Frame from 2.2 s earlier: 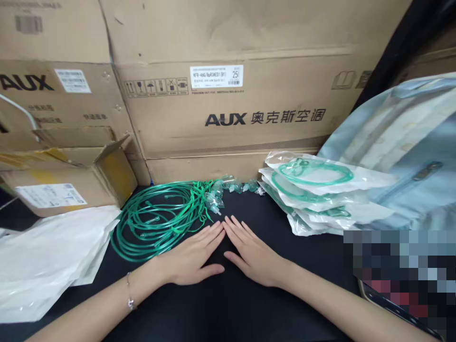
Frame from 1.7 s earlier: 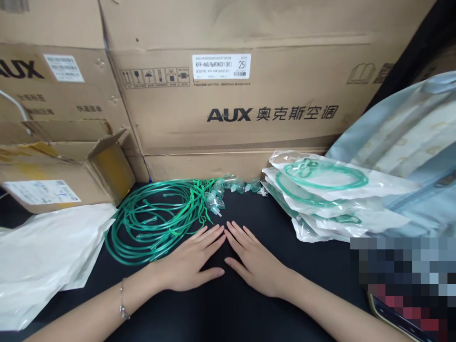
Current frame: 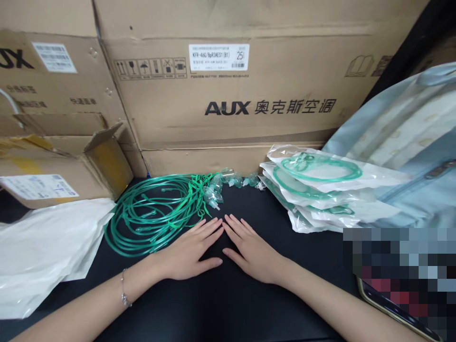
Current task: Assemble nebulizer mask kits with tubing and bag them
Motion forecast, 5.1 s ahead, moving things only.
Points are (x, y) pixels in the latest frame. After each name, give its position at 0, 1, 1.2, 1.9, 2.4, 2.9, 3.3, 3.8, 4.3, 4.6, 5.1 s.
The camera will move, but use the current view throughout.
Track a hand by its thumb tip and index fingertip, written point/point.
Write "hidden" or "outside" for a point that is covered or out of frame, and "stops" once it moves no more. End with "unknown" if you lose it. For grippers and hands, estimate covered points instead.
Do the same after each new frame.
clear green nebulizer mask: (213, 196) (216, 203) (221, 212) (232, 225) (237, 216) (238, 215) (234, 221) (229, 224) (231, 221) stops
left hand: (222, 263)/(226, 228) (222, 214)/(225, 203) (224, 224)/(229, 212) (222, 214)/(223, 210) (217, 208)/(212, 210) (216, 209)/(215, 207) (215, 207)/(214, 204) (222, 213)/(220, 218) (228, 222)/(227, 213) (228, 223)/(228, 211) (219, 224)/(223, 217)
right hand: (224, 250)/(221, 224) (250, 192)/(251, 186) (255, 193)/(249, 192) (229, 219)/(226, 209) (231, 220)/(233, 204) (241, 207)/(234, 197) (234, 219)/(229, 207) (228, 225)/(227, 214) (228, 224)/(230, 212) (227, 224)/(232, 211) (227, 223)/(235, 215)

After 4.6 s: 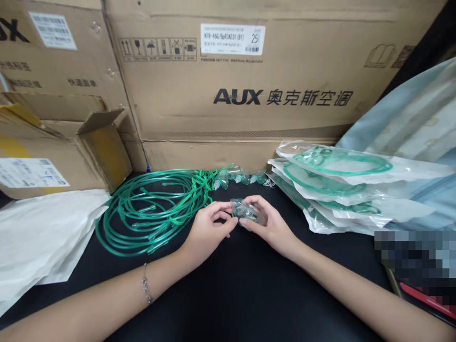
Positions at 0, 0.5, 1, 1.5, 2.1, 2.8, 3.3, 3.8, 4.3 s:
clear green nebulizer mask: (246, 212) (246, 214) (247, 211) (246, 213) (244, 218) (247, 224) (246, 226) (242, 230) (241, 230)
small metal nose clip: (235, 216) (232, 214) (235, 210) (237, 210) (238, 212) (243, 217) (245, 219) (243, 221) (241, 220)
left hand: (240, 220)/(239, 206) (229, 221)/(233, 213) (236, 215)/(238, 213) (239, 216)/(233, 202) (238, 213)/(236, 204) (244, 218)/(240, 212) (246, 220)/(241, 206) (244, 222)/(238, 209) (241, 222)/(235, 211)
right hand: (240, 219)/(244, 206) (238, 220)/(247, 211) (242, 213)/(251, 205) (239, 220)/(243, 200) (239, 219)/(240, 206) (237, 225)/(246, 228) (236, 227)/(249, 230) (245, 222)/(236, 227) (242, 224)/(237, 229)

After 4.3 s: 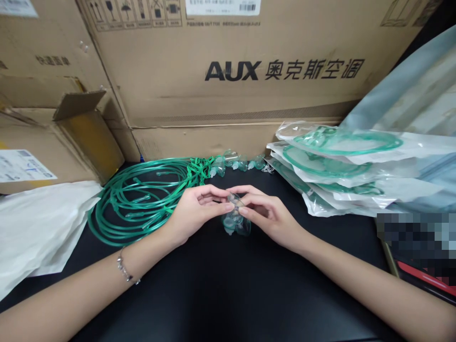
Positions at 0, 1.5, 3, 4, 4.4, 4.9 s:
left hand: (235, 208)/(230, 197) (236, 209)/(220, 201) (237, 213)/(234, 215) (238, 207)/(230, 208) (235, 210)/(227, 213) (237, 211)/(226, 211)
right hand: (237, 210)/(232, 215) (239, 204)/(236, 214) (235, 214)/(232, 216) (235, 214)/(234, 200) (234, 214)/(236, 196) (235, 216)/(233, 206)

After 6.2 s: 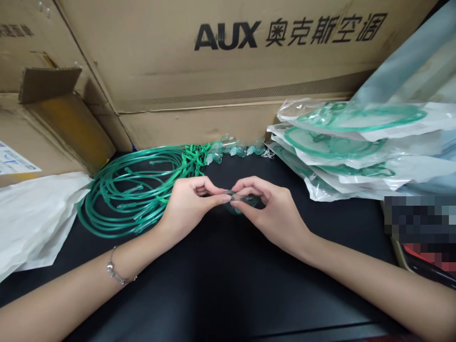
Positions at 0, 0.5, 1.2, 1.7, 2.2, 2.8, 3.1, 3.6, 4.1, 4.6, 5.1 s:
left hand: (234, 197)/(224, 196) (234, 199)/(221, 199) (231, 196)/(215, 187) (233, 199)/(230, 198) (228, 197)/(231, 202) (224, 198)/(229, 203) (226, 198)/(230, 201) (230, 195)/(227, 191) (234, 198)/(226, 194) (233, 197)/(226, 198) (231, 200)/(223, 179)
right hand: (236, 201)/(233, 193) (233, 197)/(236, 190) (231, 197)/(234, 184) (232, 199)/(235, 185) (235, 200)/(238, 183) (232, 203)/(234, 189) (232, 199)/(235, 182) (235, 194)/(235, 177) (231, 204)/(239, 186) (231, 202)/(234, 195) (235, 192)/(240, 184)

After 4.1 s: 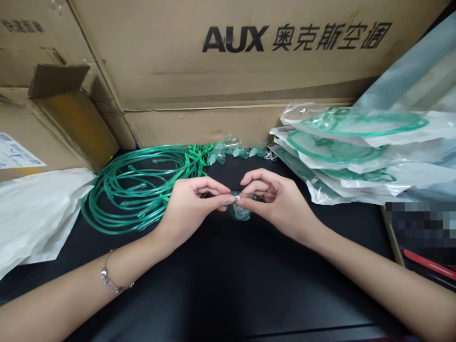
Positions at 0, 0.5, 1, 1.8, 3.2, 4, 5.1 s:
left hand: (238, 199)/(230, 195) (237, 197)/(230, 198) (235, 201)/(228, 179) (235, 202)/(221, 191) (235, 203)/(226, 195) (238, 205)/(220, 196) (234, 201)/(209, 196)
right hand: (235, 204)/(243, 186) (236, 203)/(239, 196) (240, 193)/(244, 185) (241, 194)/(242, 183) (234, 205)/(244, 191) (236, 205)/(240, 195) (234, 201)/(239, 194)

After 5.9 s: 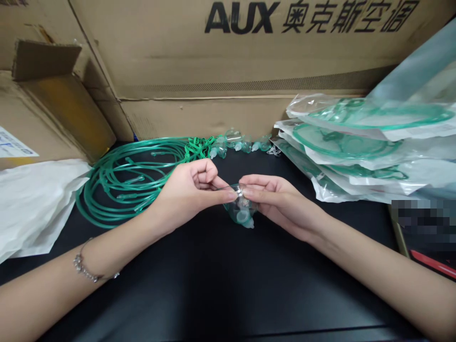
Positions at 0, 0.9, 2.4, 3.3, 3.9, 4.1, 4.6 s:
clear green nebulizer mask: (241, 206) (241, 193) (241, 193) (238, 197) (234, 190) stops
left hand: (238, 194)/(209, 183) (240, 189)/(235, 178) (242, 193)/(238, 174) (241, 191)/(235, 175) (246, 195)/(237, 169) (245, 198)/(242, 170) (245, 203)/(250, 174)
right hand: (241, 191)/(239, 184) (241, 193)/(244, 179) (239, 196)/(241, 187) (238, 194)/(239, 193) (241, 195)/(238, 193) (246, 198)/(241, 199) (248, 204)/(240, 205)

